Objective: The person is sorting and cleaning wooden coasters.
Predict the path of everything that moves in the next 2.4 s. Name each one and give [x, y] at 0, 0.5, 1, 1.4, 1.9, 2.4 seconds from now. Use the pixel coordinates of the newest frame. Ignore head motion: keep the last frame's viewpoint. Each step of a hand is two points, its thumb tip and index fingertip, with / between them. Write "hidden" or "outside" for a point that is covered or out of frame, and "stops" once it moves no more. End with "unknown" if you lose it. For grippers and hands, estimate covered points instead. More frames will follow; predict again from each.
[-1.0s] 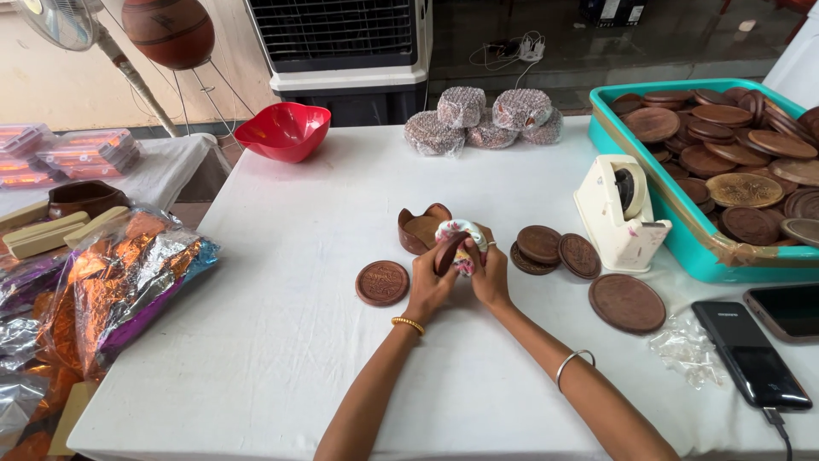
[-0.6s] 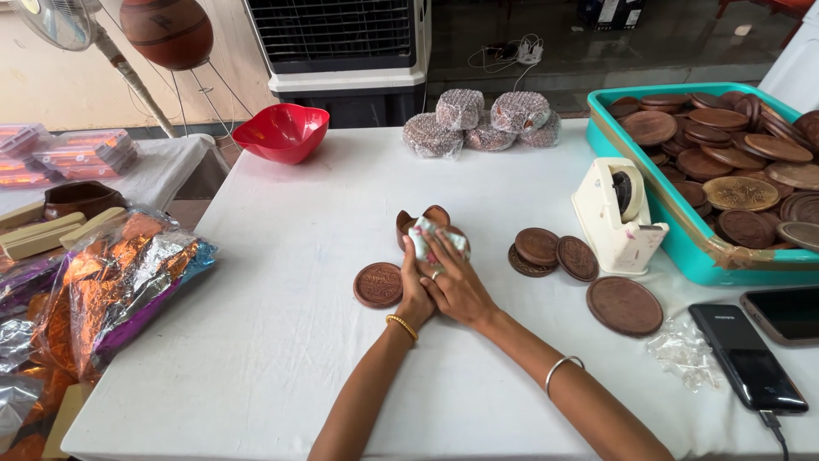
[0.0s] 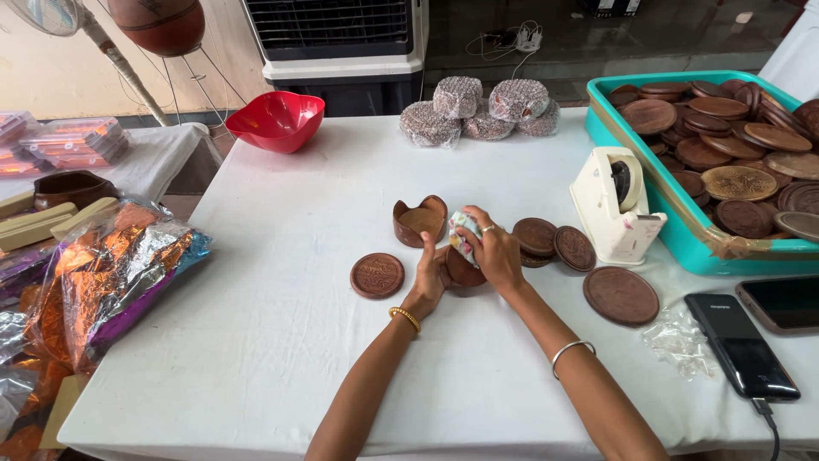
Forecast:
round brown wooden coaster: [462, 265] [439, 245] [438, 242] [437, 240] [433, 236] [438, 247]
white floral cloth: [463, 236] [451, 224] [453, 226] [452, 227] [446, 225] [437, 229]
left hand: [422, 234]/[463, 246] [395, 229]/[435, 228] [399, 228]/[436, 222] [395, 228]/[433, 224] [391, 226]/[432, 224] [418, 232]/[438, 225]
right hand: [455, 232]/[462, 215] [446, 241]/[435, 221] [449, 243]/[439, 218] [448, 244]/[437, 221] [449, 245]/[433, 224] [449, 245]/[432, 227]

